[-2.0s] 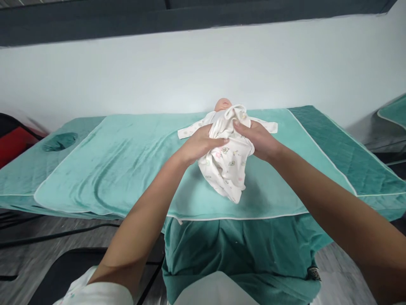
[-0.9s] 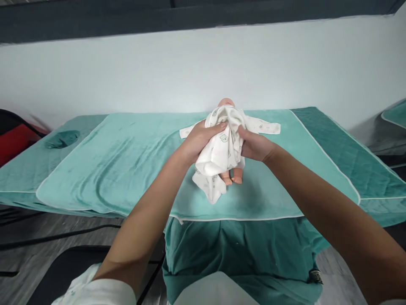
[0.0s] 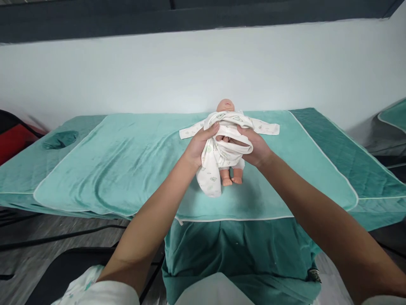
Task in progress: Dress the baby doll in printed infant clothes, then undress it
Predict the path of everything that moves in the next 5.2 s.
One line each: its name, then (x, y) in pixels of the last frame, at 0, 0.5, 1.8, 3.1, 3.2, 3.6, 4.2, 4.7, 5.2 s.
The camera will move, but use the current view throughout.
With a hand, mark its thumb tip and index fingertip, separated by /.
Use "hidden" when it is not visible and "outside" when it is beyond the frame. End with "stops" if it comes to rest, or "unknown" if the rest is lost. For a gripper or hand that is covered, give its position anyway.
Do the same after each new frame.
white printed baby pants: (222, 152) (222, 171) (231, 178) (227, 165) (227, 165) (223, 163) (221, 164) (227, 162) (227, 162)
left hand: (223, 122)/(224, 133) (240, 154)/(232, 158) (247, 170)/(246, 160) (236, 139)/(235, 144) (236, 140)/(233, 146) (227, 139)/(223, 140) (225, 138)/(225, 142) (228, 151)/(227, 144) (224, 143)/(226, 146)
right hand: (235, 124)/(223, 135) (241, 156)/(232, 155) (249, 166)/(251, 163) (236, 149)/(237, 149) (230, 151)/(237, 152) (230, 151)/(231, 147) (226, 160)/(223, 158) (225, 142)/(223, 144) (226, 145)/(223, 143)

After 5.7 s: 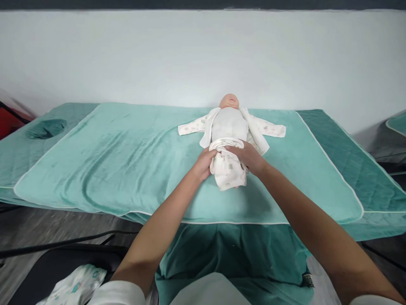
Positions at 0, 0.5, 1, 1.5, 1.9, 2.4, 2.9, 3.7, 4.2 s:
white printed baby pants: (228, 165) (231, 165) (229, 168) (234, 182) (226, 188) (223, 182) (221, 179) (225, 165) (228, 168)
left hand: (222, 154)/(224, 148) (233, 160)/(234, 156) (226, 153)/(227, 150) (234, 176)/(230, 165) (219, 190)/(217, 186) (222, 180)/(219, 173) (211, 173)/(209, 169) (211, 159)/(212, 153) (209, 159)/(212, 155)
right hand: (225, 147)/(224, 145) (229, 146)/(228, 143) (227, 159)/(224, 156) (230, 169)/(231, 171) (227, 177)/(231, 176) (225, 174)/(225, 175) (227, 175)/(224, 172) (229, 157)/(231, 155) (230, 153)/(228, 152)

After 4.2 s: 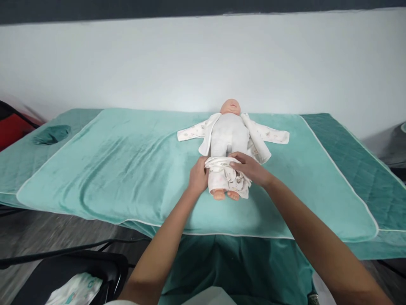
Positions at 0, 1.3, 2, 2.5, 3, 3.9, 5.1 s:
white printed baby pants: (227, 177) (229, 179) (229, 179) (229, 179) (229, 179) (228, 183) (227, 164)
white printed baby jacket: (258, 139) (255, 134) (260, 131) (257, 128) (257, 128) (257, 120) (257, 120)
left hand: (208, 168)/(211, 163) (208, 132)/(208, 133) (187, 133)/(185, 135) (187, 133)/(186, 135) (208, 147)/(207, 154) (214, 172)/(212, 173) (208, 134)/(205, 138)
right hand: (228, 163)/(227, 161) (256, 142)/(260, 143) (270, 136)/(277, 137) (265, 139)/(266, 136) (247, 154)/(251, 161) (237, 172)/(241, 172) (249, 139)/(252, 144)

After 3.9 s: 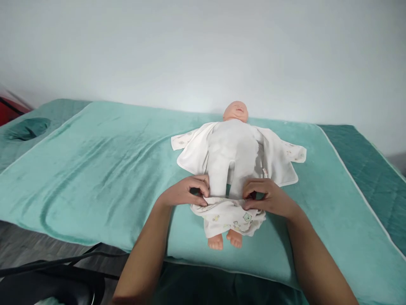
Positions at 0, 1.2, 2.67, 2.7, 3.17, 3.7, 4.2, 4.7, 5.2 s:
white printed baby pants: (228, 216) (229, 187) (230, 183) (230, 183) (230, 184) (228, 178) (228, 180) stops
left hand: (210, 205)/(207, 203) (207, 149)/(203, 153) (209, 147)/(205, 151) (210, 147)/(206, 152) (219, 148)/(214, 150) (209, 138)/(205, 142) (214, 145)/(211, 148) (214, 149)/(218, 143) (216, 152)/(222, 145)
right hand: (241, 208)/(246, 204) (259, 160)/(263, 166) (258, 152)/(260, 151) (258, 152)/(259, 151) (253, 153)/(252, 153) (259, 147)/(262, 153) (253, 159)/(255, 157) (253, 156)/(255, 150) (247, 158)/(252, 151)

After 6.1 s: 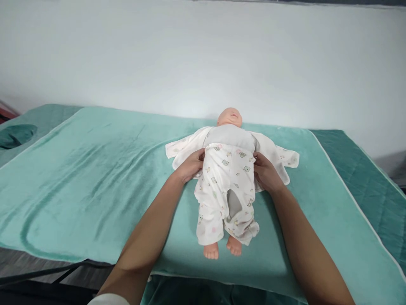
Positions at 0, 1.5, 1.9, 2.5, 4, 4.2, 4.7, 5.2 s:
white printed baby pants: (227, 188) (226, 186) (225, 186) (224, 188) (224, 183) (224, 184) (224, 181) (226, 179)
left hand: (212, 167)/(217, 152) (212, 145)/(217, 145) (213, 152)/(215, 148) (206, 146)/(206, 142) (215, 133)/(210, 136) (217, 134)/(213, 138) (216, 131)/(214, 135) (215, 129)/(218, 129)

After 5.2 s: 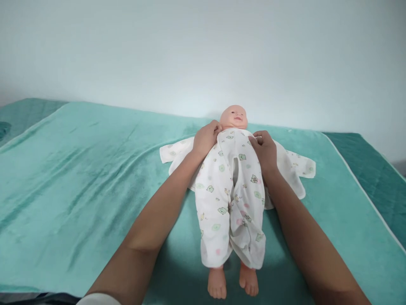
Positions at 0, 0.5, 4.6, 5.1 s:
left hand: (219, 131)/(222, 131) (215, 142)/(222, 138) (221, 162)/(221, 160) unknown
right hand: (250, 138)/(251, 139) (255, 148)/(248, 142) (252, 162)/(250, 159) (252, 164)/(253, 166)

